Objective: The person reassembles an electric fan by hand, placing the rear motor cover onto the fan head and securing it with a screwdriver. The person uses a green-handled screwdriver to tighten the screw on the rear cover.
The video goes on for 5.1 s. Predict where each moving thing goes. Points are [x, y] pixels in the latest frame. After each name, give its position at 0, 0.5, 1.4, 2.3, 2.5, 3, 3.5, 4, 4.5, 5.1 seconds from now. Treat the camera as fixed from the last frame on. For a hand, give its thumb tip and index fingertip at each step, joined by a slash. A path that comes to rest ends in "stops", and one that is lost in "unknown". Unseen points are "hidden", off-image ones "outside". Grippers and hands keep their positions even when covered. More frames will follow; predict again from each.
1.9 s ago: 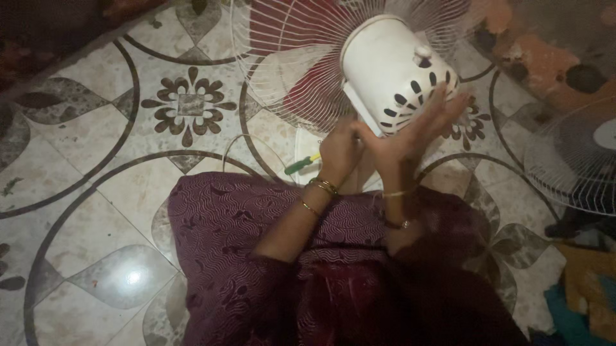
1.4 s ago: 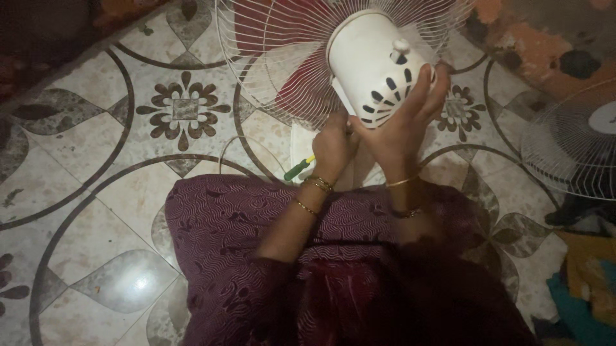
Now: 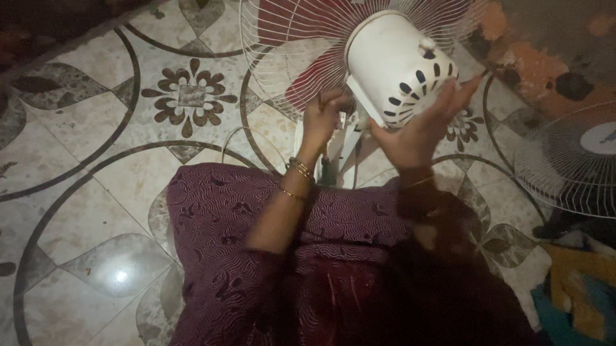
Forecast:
white table fan with red blades: [385, 58] [386, 59] [385, 55] [389, 54] [384, 56] [383, 57] [364, 51] [379, 56] stops
green-handled screwdriver with yellow shaft: hidden hidden hidden hidden hidden [351, 148] [403, 164] [388, 155] [364, 129] [374, 131]
left hand: [337, 101]/[344, 92] [347, 115]/[353, 87] [331, 75]/[346, 41] [353, 50]/[368, 14] [328, 81]/[329, 50] [297, 86]/[301, 72] [336, 112]/[328, 91] [374, 133]/[353, 90] [384, 127]/[350, 81] [381, 129]/[347, 81]
right hand: [370, 121]/[453, 90] [361, 106]/[380, 98] [361, 96]/[380, 94] [355, 98]/[370, 91] [344, 114]/[362, 99] [393, 172]/[387, 145] [466, 189]/[472, 171] [410, 183]/[420, 172] [366, 166]/[377, 157] [376, 155]/[386, 150]

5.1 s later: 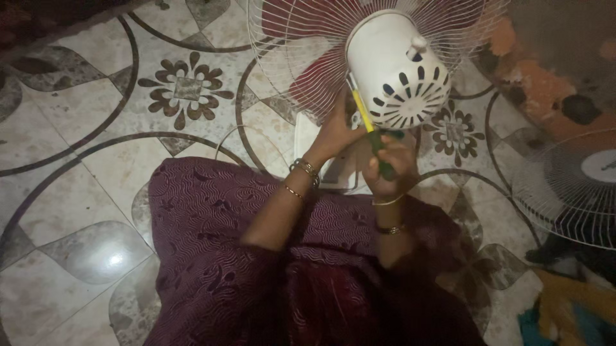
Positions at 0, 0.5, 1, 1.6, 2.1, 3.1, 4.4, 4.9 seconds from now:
green-handled screwdriver with yellow shaft: [371, 131] [364, 126] [362, 117] [366, 142] [345, 118] [452, 207] [385, 130] [360, 129]
left hand: [377, 128]/[347, 78] [375, 125]/[347, 82] [378, 126]/[350, 91] [378, 134]/[350, 96] [370, 122]/[353, 98] [376, 130]/[348, 99] [359, 116]/[350, 92] [360, 115]/[354, 94]
right hand: [369, 152]/[379, 149] [360, 147]/[365, 144] [363, 143]/[370, 138] [365, 167]/[369, 165] [337, 142]/[344, 135] [468, 256]/[483, 242] [359, 128]/[430, 107] [361, 116]/[411, 111]

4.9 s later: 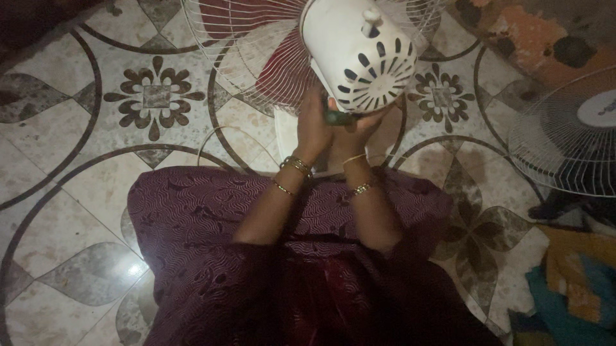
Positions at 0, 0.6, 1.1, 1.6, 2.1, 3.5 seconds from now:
white table fan with red blades: [345, 40] [328, 40] [337, 43] [352, 42] [349, 35] [334, 33]
green-handled screwdriver with yellow shaft: [334, 115] [410, 145] [378, 135] [380, 126] [415, 127] [397, 116]
left hand: [333, 100]/[323, 79] [313, 117]/[303, 84] [318, 121]/[263, 55] [341, 100]/[284, 39] [348, 97]/[276, 34] [340, 108]/[259, 62]
right hand: [333, 102]/[386, 88] [422, 129]/[397, 113] [355, 112]/[364, 112] [360, 118]/[365, 117] [411, 123]/[408, 104] [403, 119]/[379, 119]

